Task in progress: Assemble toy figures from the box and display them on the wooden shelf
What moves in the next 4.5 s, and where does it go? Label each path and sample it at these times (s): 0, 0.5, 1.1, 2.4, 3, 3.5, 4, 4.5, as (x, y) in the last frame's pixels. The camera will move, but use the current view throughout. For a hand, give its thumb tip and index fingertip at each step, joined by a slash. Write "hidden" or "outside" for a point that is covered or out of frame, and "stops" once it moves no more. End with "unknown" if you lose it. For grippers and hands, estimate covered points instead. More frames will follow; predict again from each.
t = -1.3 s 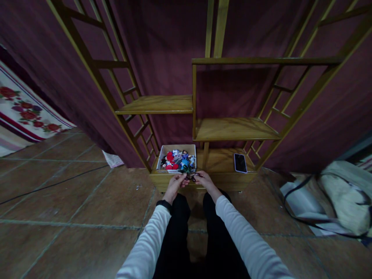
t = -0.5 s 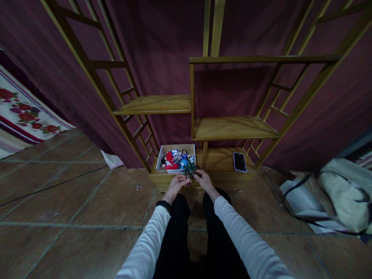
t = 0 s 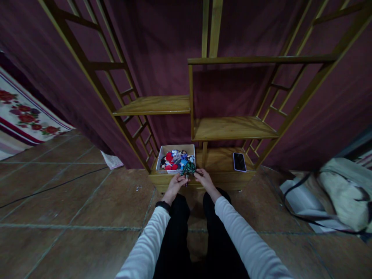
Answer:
green toy figure with brown base: (189, 170) (191, 172) (188, 174) (190, 170) (189, 172) (208, 149) (307, 21) outside
left hand: (189, 180)/(184, 177) (192, 180)/(189, 177) (189, 177)/(187, 177) (188, 178)/(190, 176) (189, 182)/(187, 180) (209, 162)/(203, 159) (287, 56)/(278, 53) (292, 27)/(286, 21)
right hand: (195, 174)/(196, 172) (197, 174)/(199, 171) (195, 176)/(197, 173) (196, 175)/(198, 171) (197, 178)/(197, 172) (218, 158)/(218, 149) (322, 51)/(325, 32) (309, 23)/(310, 16)

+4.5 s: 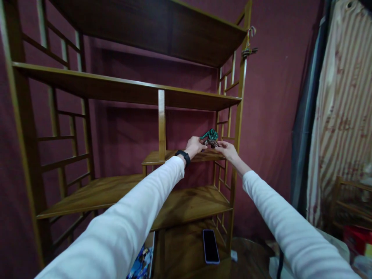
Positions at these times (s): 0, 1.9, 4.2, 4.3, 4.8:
left hand: (208, 149)/(205, 146) (203, 148)/(201, 146) (120, 270)/(118, 270) (119, 270)/(117, 270) (117, 268)/(117, 265)
right hand: (215, 148)/(216, 143) (216, 151)/(214, 151) (128, 265)/(128, 267) (128, 265)/(128, 265) (128, 263)/(127, 260)

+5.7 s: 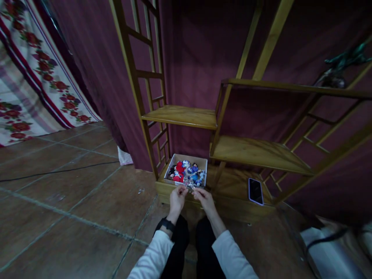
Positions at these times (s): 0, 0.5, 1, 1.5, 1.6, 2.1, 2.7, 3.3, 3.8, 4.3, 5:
silver-white toy figure: (189, 182) (190, 194) (190, 194) (194, 190) (194, 190) (193, 193) (194, 192) (197, 191) (195, 190) (194, 191) (192, 196)
left hand: (189, 190)/(187, 191) (192, 197)/(192, 198) (190, 195)/(191, 197) (190, 198)/(190, 195) (190, 197)/(189, 195) (189, 196)/(189, 197) (192, 197)/(191, 197) (193, 198)/(192, 198) (193, 197)/(192, 199) (191, 196)/(191, 199) (194, 198)/(192, 201)
right hand: (196, 192)/(193, 189) (195, 200)/(192, 196) (193, 201)/(190, 198) (194, 199)/(191, 197) (194, 200)/(190, 198) (202, 196)/(200, 192) (201, 197)/(200, 196) (204, 195)/(202, 194) (200, 197)/(199, 196) (197, 200)/(196, 197) (197, 199)/(195, 195)

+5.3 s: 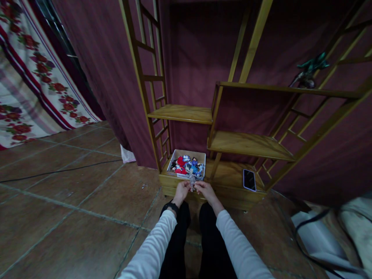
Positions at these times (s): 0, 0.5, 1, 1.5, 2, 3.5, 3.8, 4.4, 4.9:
right hand: (195, 186)/(193, 185) (198, 183)/(196, 182) (196, 184)/(194, 182) (199, 182)/(198, 180) (199, 182)/(198, 182) (199, 182)/(197, 181) (198, 183)/(196, 182) (201, 181)/(199, 181) (201, 181)/(199, 182)

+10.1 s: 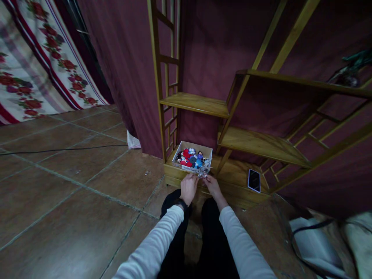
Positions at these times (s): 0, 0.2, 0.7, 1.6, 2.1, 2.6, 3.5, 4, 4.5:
left hand: (198, 180)/(198, 179) (199, 182)/(199, 180) (199, 183)/(200, 181) (199, 179)/(196, 172) (201, 180)/(198, 175) stops

